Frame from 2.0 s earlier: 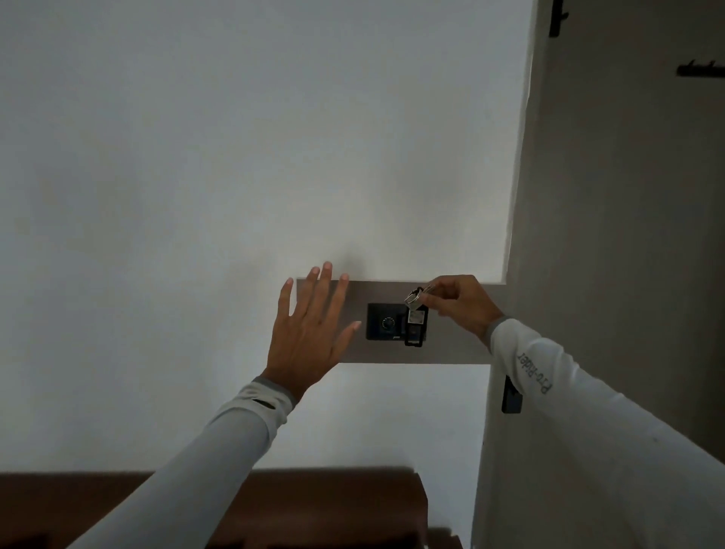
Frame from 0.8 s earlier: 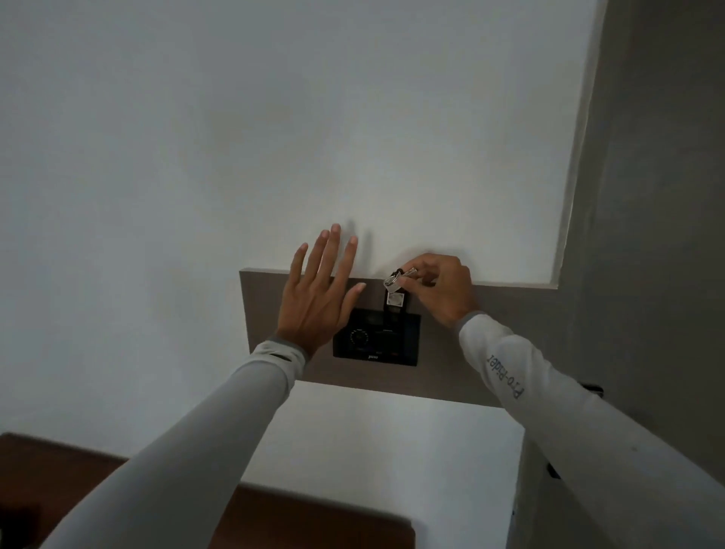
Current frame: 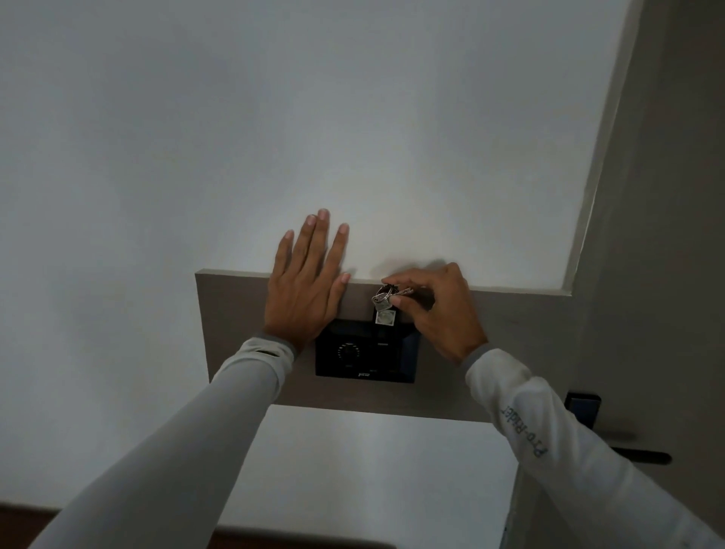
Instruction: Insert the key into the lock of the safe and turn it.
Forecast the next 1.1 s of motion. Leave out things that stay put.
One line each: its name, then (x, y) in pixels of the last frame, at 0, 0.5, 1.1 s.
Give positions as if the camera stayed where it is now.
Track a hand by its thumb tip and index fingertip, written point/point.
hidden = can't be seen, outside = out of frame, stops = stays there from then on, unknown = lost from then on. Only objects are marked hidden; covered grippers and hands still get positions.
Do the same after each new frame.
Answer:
silver key with black key tag: (385, 315) (380, 326) (377, 332)
right hand: (392, 295)/(384, 276) (386, 311)/(387, 293) (352, 372)/(383, 296)

